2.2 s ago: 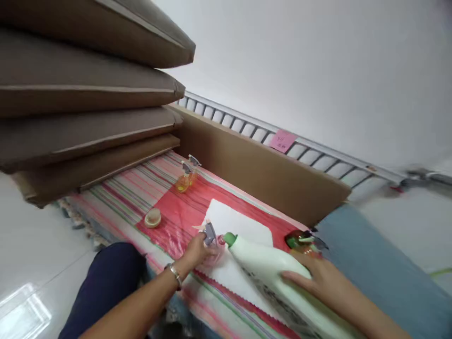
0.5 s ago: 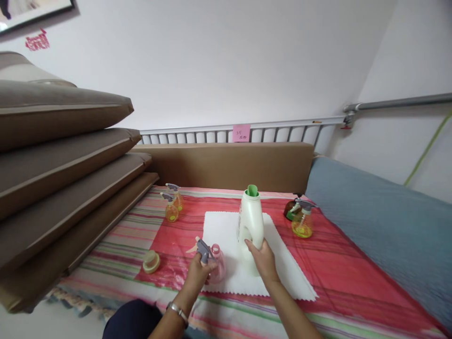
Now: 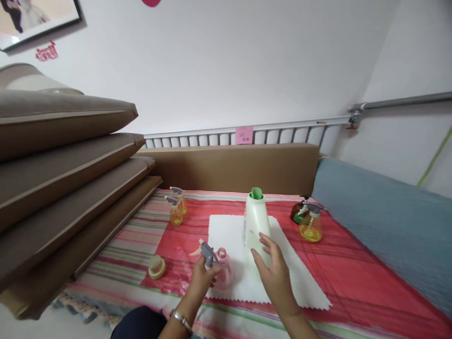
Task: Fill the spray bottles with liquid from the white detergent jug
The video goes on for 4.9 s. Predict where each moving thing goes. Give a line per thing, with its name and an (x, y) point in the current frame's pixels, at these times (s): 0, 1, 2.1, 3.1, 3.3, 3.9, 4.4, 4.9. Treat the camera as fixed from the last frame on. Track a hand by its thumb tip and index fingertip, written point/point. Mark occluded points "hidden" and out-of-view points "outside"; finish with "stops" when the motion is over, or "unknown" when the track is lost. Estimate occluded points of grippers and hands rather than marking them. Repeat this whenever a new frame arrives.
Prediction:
pink spray bottle: (222, 270) (223, 271) (223, 271) (222, 270) (222, 268) (233, 285) (239, 293) (237, 292)
grey spray head with pink trigger: (206, 252) (216, 209) (218, 239) (226, 237) (230, 237) (244, 258) (247, 254) (245, 251)
left hand: (223, 265)/(213, 253) (231, 216)/(225, 208) (229, 248)/(226, 235) (231, 288)/(217, 253) (232, 287)/(218, 253) (245, 305)/(231, 260) (249, 318)/(232, 268) (248, 320)/(230, 268)
right hand: (257, 250)/(260, 236) (262, 298)/(258, 287) (241, 284)/(238, 275) (222, 249)/(221, 247) (225, 248)/(223, 239) (244, 267)/(240, 246) (241, 270)/(240, 255) (242, 268)/(241, 259)

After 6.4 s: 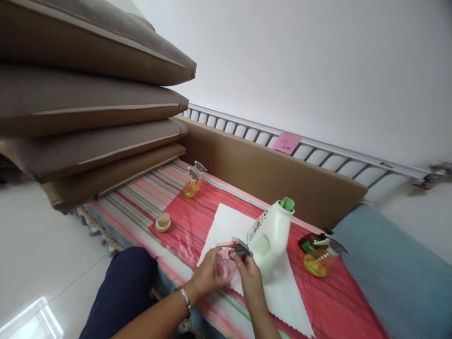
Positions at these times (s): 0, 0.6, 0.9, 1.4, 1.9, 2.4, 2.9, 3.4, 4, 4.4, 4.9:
grey spray head with pink trigger: (240, 248) (236, 247) (236, 247) (233, 242) (234, 244) (235, 244) (236, 245) stops
left hand: (227, 279)/(225, 247) (227, 280)/(223, 248) (226, 279)/(223, 248) (234, 255)/(234, 244) (234, 256)/(236, 251) (230, 254)/(232, 248) (230, 253)/(235, 245) (230, 263)/(230, 244) (229, 268)/(231, 248) stops
right hand: (234, 252)/(232, 249) (230, 254)/(232, 252) (231, 255)/(232, 252) (234, 258)/(234, 249) (239, 248)/(225, 239) (242, 249)/(233, 235) (225, 262)/(232, 244) (233, 251)/(230, 242) (228, 251)/(231, 243) stops

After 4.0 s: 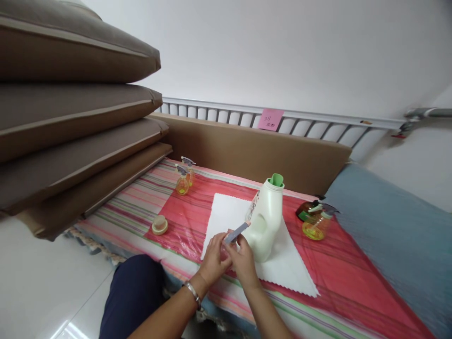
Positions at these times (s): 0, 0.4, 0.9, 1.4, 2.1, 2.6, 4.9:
pink spray bottle: (225, 254) (226, 255) (228, 251) (228, 252) (228, 252) (232, 254) (323, 230)
grey spray head with pink trigger: (236, 233) (237, 234) (238, 233) (239, 233) (238, 234) (246, 237) (334, 224)
left hand: (231, 255)/(230, 235) (231, 256)/(229, 235) (233, 257)/(228, 235) (233, 258)/(229, 236) (232, 256)/(228, 235) (239, 266)/(229, 238) (224, 264)/(222, 255)
right hand: (226, 240)/(229, 231) (227, 241)/(230, 230) (227, 241)/(231, 232) (226, 242)/(230, 235) (227, 241)/(230, 236) (256, 233)/(259, 230) unknown

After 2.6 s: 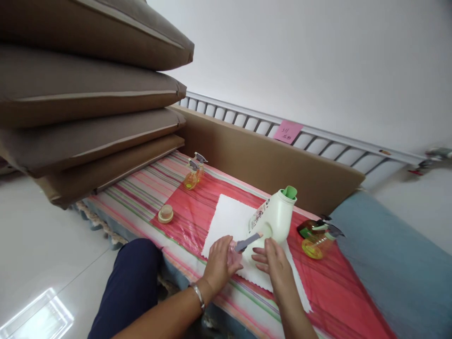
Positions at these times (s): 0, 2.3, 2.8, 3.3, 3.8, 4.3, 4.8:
pink spray bottle: (232, 255) (328, 255) stops
grey spray head with pink trigger: (248, 242) (342, 248) stops
yellow spray bottle: (191, 180) (191, 180) (191, 180) (189, 183) (214, 214) (216, 222) (213, 222)
grey spray head with green trigger: (193, 165) (193, 165) (193, 165) (192, 167) (220, 198) (219, 205) (212, 201)
left hand: (240, 268)/(234, 240) (223, 264)/(222, 255) (225, 239)/(226, 238) (222, 226)/(222, 225) (221, 228)/(213, 203) (218, 233)/(215, 213) (217, 231)/(214, 210)

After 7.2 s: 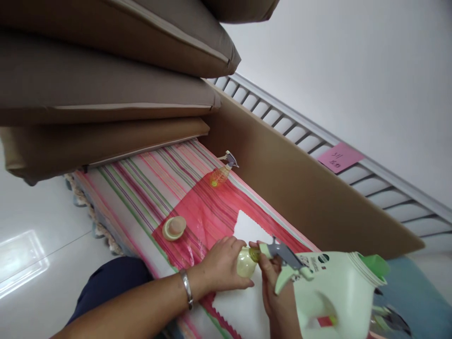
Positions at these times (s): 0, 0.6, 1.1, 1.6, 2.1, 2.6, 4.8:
white detergent jug: (331, 297) (331, 297) (331, 297) (331, 297) (364, 337) outside hidden
yellow spray bottle: (246, 262) (231, 231) (243, 241) (265, 315) (252, 307) (259, 313) (260, 318)
grey spray head with green trigger: (262, 245) (253, 236) (243, 233) (235, 230) stops
left hand: (252, 287)/(249, 248) (241, 245)/(229, 217) (250, 262)/(243, 227) outside/(269, 295) (256, 334)/(255, 287) (261, 337)/(264, 294) outside/(267, 298)

